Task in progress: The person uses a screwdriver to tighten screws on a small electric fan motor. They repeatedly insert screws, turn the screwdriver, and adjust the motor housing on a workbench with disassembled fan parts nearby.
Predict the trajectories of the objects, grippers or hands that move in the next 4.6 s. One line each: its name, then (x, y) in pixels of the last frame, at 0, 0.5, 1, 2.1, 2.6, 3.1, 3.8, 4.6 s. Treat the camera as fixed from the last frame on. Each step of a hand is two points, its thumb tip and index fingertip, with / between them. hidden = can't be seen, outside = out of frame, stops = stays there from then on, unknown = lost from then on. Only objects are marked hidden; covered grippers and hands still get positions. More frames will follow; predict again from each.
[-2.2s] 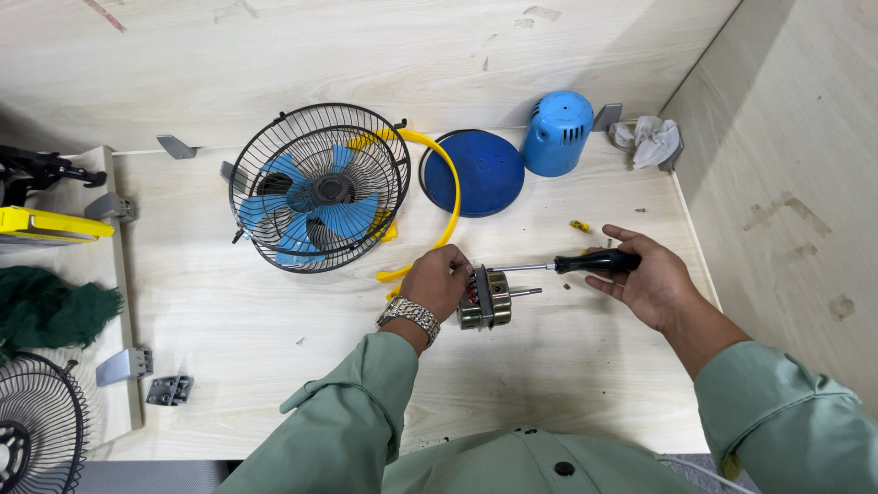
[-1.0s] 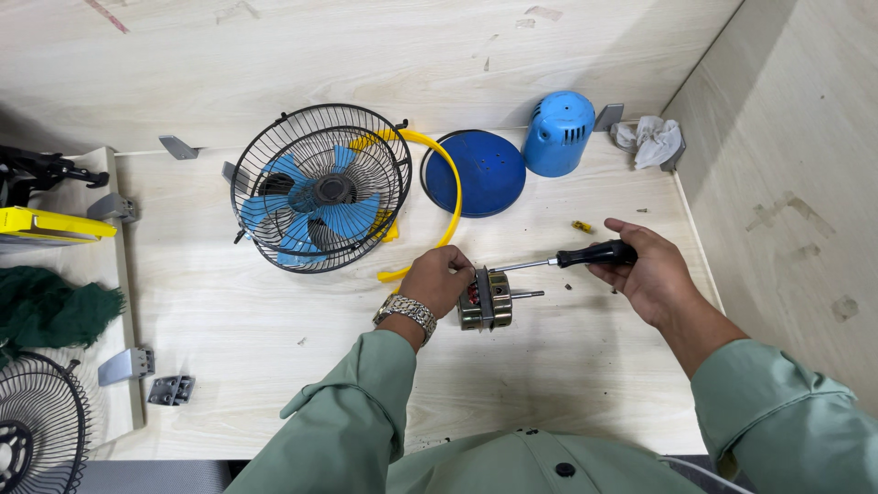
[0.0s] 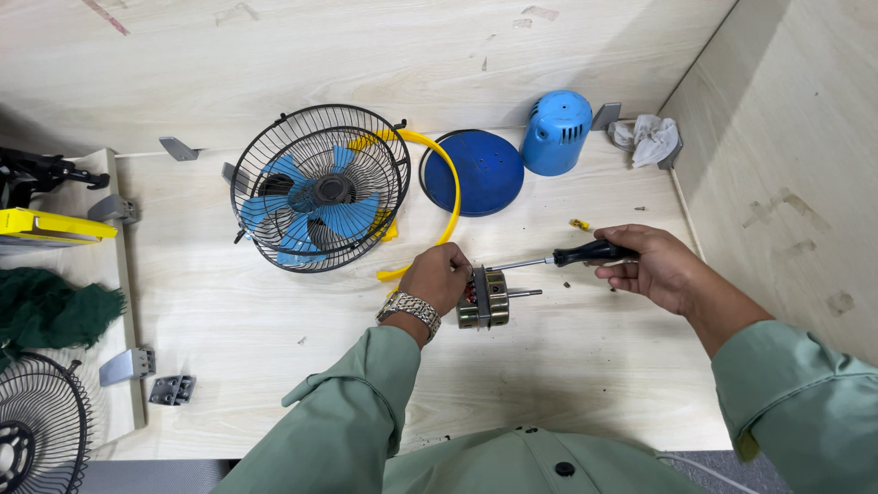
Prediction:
black-handled screwdriver: (569, 255) (582, 241) (568, 288) (563, 294) stops
long thin metal screw: hidden hidden hidden (617, 251) hidden hidden (500, 249) hidden
left hand: (467, 269)/(463, 272) (475, 251)/(467, 253) (514, 304)/(485, 289) (524, 331)/(492, 263) (517, 313)/(484, 259) (519, 315)/(487, 262) (506, 254)/(502, 244) (456, 270)/(449, 271)
right hand: (613, 231)/(595, 239) (634, 223)/(613, 236) (583, 320)/(578, 290) (625, 262)/(630, 261) (674, 278)/(674, 271) (648, 270)/(651, 264) (515, 249)/(507, 255) (536, 266)/(528, 269)

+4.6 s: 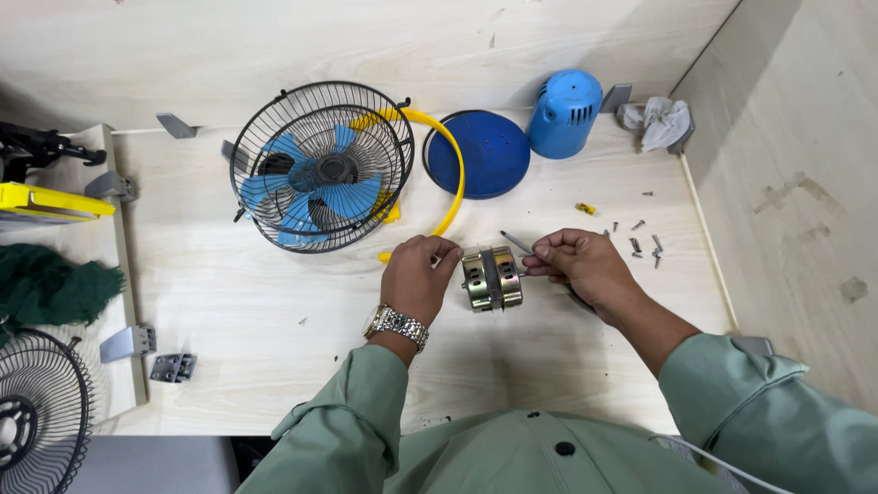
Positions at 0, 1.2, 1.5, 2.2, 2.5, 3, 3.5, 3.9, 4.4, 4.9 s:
metal fan motor: (491, 279) (493, 276) (496, 276) (488, 277) (481, 267) (489, 250) (496, 249) stops
long thin metal screw: hidden (473, 251) (476, 250) (463, 261) (461, 249) (462, 285) hidden hidden hidden hidden
left hand: (460, 250)/(453, 252) (472, 254)/(466, 255) (470, 257)/(463, 257) (457, 253)/(450, 259) (458, 253)/(451, 257) (486, 270)/(487, 278) (510, 268)/(512, 283) (483, 268)/(496, 230) (492, 274)/(509, 240) (498, 275)/(507, 243)
right hand: (542, 248)/(534, 251) (499, 237)/(491, 227) (505, 240)/(486, 227) (479, 287)/(481, 251) (491, 273)/(468, 258) (506, 276)/(481, 261) (521, 281)/(517, 265) (547, 260)/(549, 256) (526, 270)/(530, 274) (521, 263)/(529, 267)

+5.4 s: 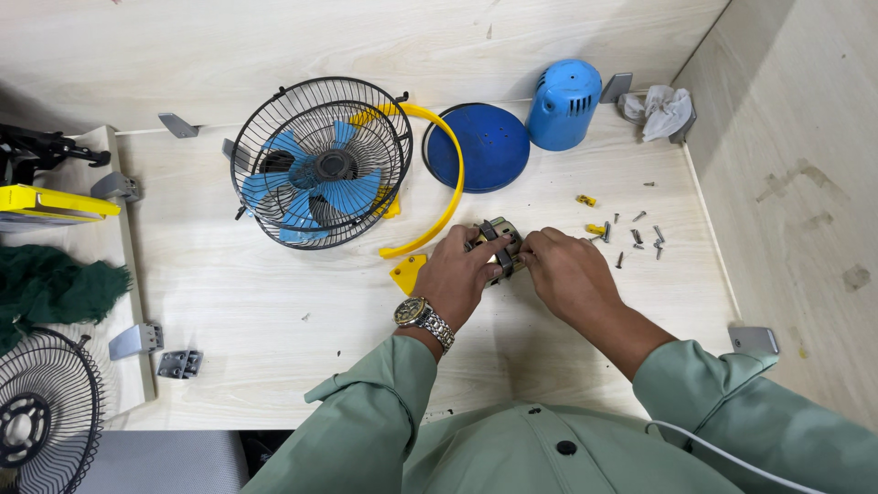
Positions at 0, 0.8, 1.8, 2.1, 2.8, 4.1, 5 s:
right hand: (525, 257)/(529, 256) (513, 248)/(530, 254) (523, 249)/(513, 250) (519, 246)/(514, 250) (529, 256)/(530, 248) (518, 258)/(515, 252) (516, 252)/(513, 252)

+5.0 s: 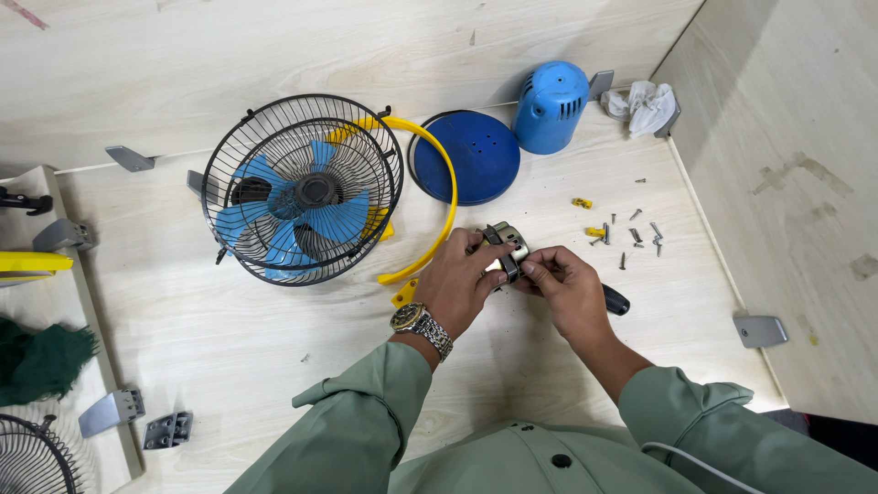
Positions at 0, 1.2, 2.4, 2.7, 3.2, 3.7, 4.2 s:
right hand: (529, 264)/(525, 263) (528, 260)/(523, 264) (519, 247)/(531, 262) (520, 252)/(530, 273) (520, 250)/(525, 276) (519, 245)/(531, 277) (523, 256)/(526, 272)

